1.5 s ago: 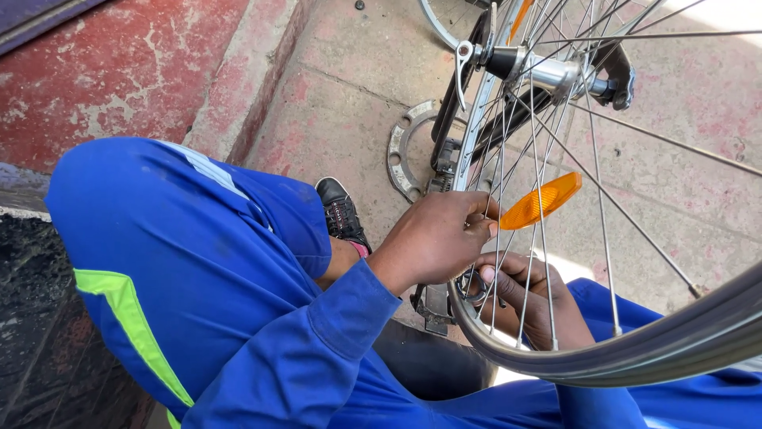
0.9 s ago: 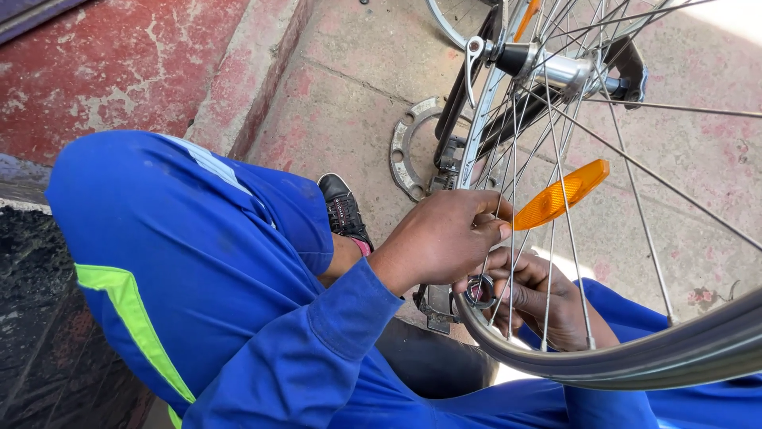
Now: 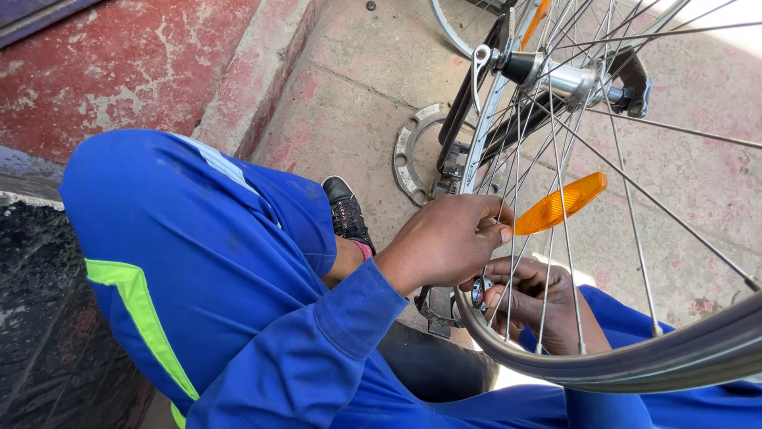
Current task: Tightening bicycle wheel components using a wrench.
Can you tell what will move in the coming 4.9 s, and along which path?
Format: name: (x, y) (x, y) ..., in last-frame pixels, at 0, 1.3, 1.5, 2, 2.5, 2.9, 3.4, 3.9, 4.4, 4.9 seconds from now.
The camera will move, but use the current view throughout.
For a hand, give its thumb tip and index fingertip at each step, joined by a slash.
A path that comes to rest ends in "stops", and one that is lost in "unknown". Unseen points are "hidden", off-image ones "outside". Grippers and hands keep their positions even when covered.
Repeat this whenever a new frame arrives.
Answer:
small round metal spoke wrench: (480, 292) (480, 283) (485, 289) (511, 276) (511, 278) (511, 277) (511, 279) hidden hidden hidden
left hand: (501, 236)/(508, 225) (498, 234)/(504, 224) (495, 235)/(503, 224) (504, 235)/(504, 227) (514, 182)/(508, 194) (506, 191)/(496, 200) (500, 191)/(489, 204) (436, 263)/(434, 257) (424, 281)/(422, 274) (425, 282)/(437, 276)
right hand: (489, 291)/(484, 278) (478, 303)/(477, 275) (481, 303)/(480, 281) (526, 263)/(524, 252) (528, 264)/(520, 251) (526, 263)/(519, 251) (523, 266)/(515, 250) (506, 278)/(498, 277) (481, 305)/(476, 292) (481, 298)/(476, 294)

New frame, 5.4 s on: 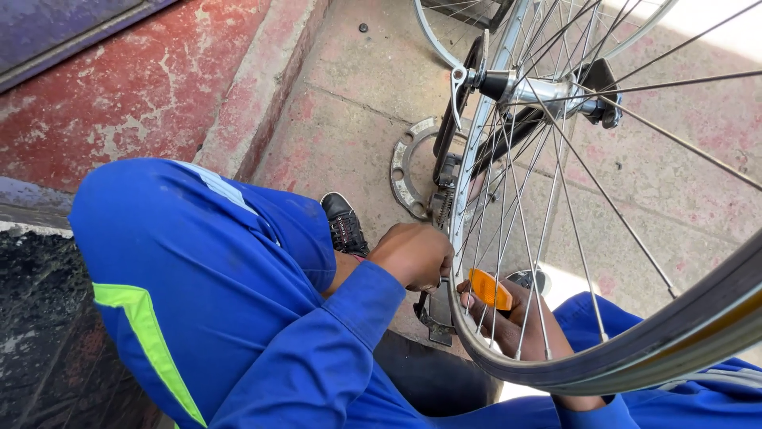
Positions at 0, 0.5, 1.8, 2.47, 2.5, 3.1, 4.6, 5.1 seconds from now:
left hand: (428, 279)/(439, 278) (425, 280)/(437, 280) (424, 266)/(431, 270) (413, 265)/(418, 262) (413, 265)/(418, 262) (420, 246)/(417, 245) (441, 210)/(454, 205) (446, 210)/(453, 207)
right hand: (469, 299)/(470, 314) (470, 301)/(470, 312) (480, 295)/(478, 292) (473, 301)/(473, 281) (470, 300)/(472, 281) (473, 300)/(468, 285) (510, 300)/(499, 283) (503, 300)/(495, 290)

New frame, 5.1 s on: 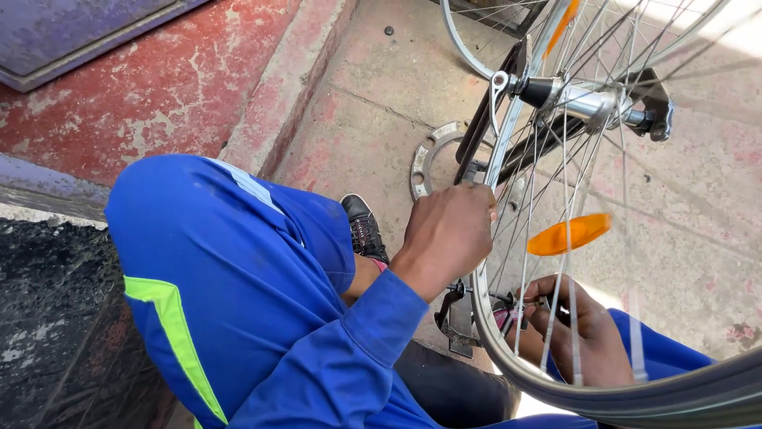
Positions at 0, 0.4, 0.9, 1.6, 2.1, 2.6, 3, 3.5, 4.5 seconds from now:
small round metal spoke wrench: (545, 305) (544, 306) (542, 307) (515, 301) (521, 306) (536, 295) stops
left hand: (479, 219)/(485, 216) (479, 217)/(485, 216) (506, 233)/(500, 213) (491, 202)/(483, 201) (515, 194)/(513, 200) (527, 196)/(511, 204) (522, 202)/(506, 199) (502, 204)/(497, 190) (529, 191)/(520, 191)
right hand: (533, 314)/(524, 303) (525, 303)/(518, 307) (523, 314)/(514, 297) (527, 296)/(519, 286) (529, 302)/(508, 292) (544, 294)/(532, 278) (542, 295)/(534, 276) stops

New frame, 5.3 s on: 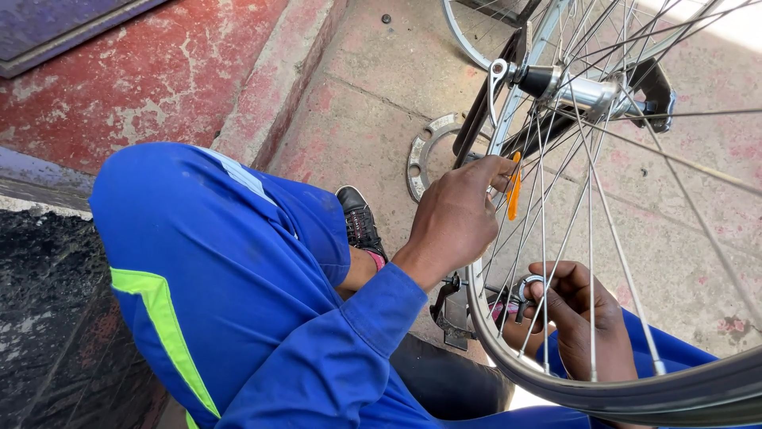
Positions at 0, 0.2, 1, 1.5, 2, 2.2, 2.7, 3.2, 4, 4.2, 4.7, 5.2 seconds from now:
small round metal spoke wrench: (532, 288) (535, 287) (529, 291) (529, 297) (525, 298) (520, 297) (507, 300) (502, 293) (495, 304) hidden hidden hidden
left hand: (480, 208)/(507, 165) (482, 202)/(506, 172) (494, 249)/(486, 232) (503, 249)/(496, 238) (499, 249)/(495, 244) (500, 251)/(497, 245) (506, 257)/(500, 251) (506, 256)/(502, 250) (508, 256)/(503, 251) (509, 255)/(504, 250) (506, 251)/(506, 262) (504, 247)/(503, 258)
right hand: (538, 287)/(530, 273) (537, 287)/(532, 272) (536, 290)/(533, 278) (533, 291)/(532, 277) (526, 294)/(526, 280) (526, 293)/(522, 273) (512, 297)/(509, 281) (503, 296)/(507, 283) (496, 295)/(500, 287) (491, 298)/(502, 290) (495, 321)/(508, 323) (492, 251)/(502, 258)

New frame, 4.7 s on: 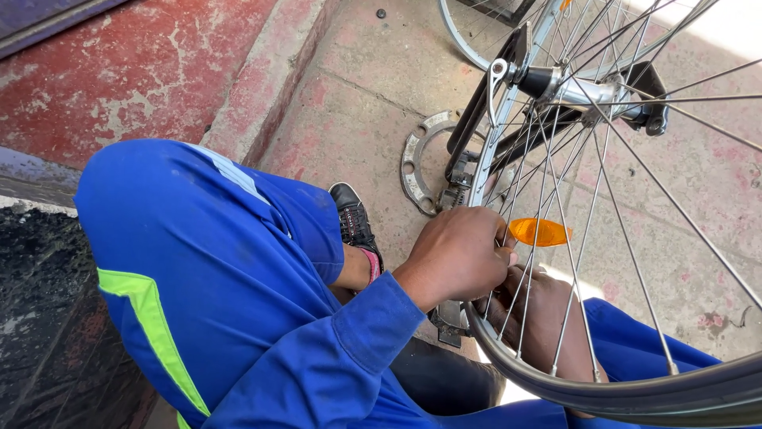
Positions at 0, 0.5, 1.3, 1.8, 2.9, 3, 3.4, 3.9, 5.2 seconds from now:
small round metal spoke wrench: hidden hidden hidden (494, 287) (497, 301) (510, 292) (493, 292) (487, 300) hidden
left hand: (500, 254)/(499, 265) (498, 250)/(497, 261) (506, 259)/(500, 256) (510, 259)/(503, 253) (495, 253)/(490, 237) (495, 255)/(493, 238) (501, 254)/(505, 246) (506, 254)/(508, 248) (508, 254)/(512, 262)
right hand: (487, 322)/(501, 325) (484, 251)/(494, 258) (476, 293)/(501, 311) (489, 293)/(492, 309) (504, 310)/(502, 289) (512, 298)/(506, 282) (497, 293)/(494, 270) (491, 292)/(489, 274) (491, 307)/(499, 307)

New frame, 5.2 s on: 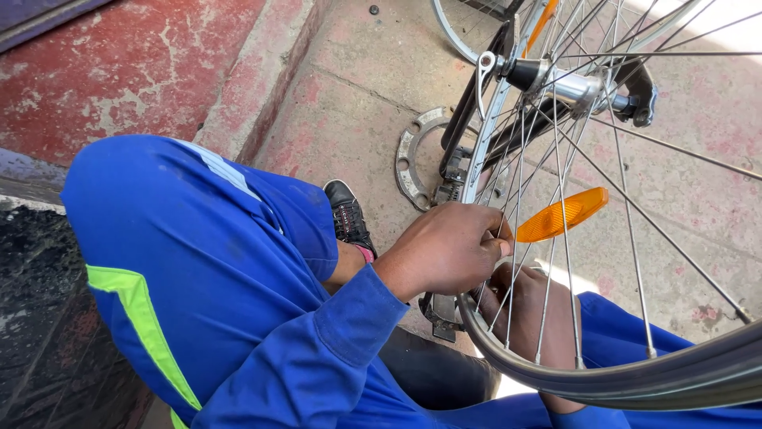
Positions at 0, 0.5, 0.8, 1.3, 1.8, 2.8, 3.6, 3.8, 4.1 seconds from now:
small round metal spoke wrench: hidden hidden hidden hidden (480, 280) (498, 270) (497, 276) (498, 274) (479, 277)
left hand: (498, 246)/(503, 254) (495, 245)/(503, 253) (496, 246)/(503, 250) (503, 248)/(503, 241) (460, 239)/(486, 229) (495, 246)/(483, 250) (481, 236)/(480, 221) (477, 236)/(482, 239) (480, 235)/(484, 243)
right hand: (485, 300)/(493, 300) (481, 267)/(489, 275) (477, 277)/(489, 292) (480, 279)/(479, 288) (482, 305)/(473, 274) (496, 291)/(497, 264) (494, 297)/(494, 270) (496, 295)/(499, 263) (476, 297)/(471, 269)

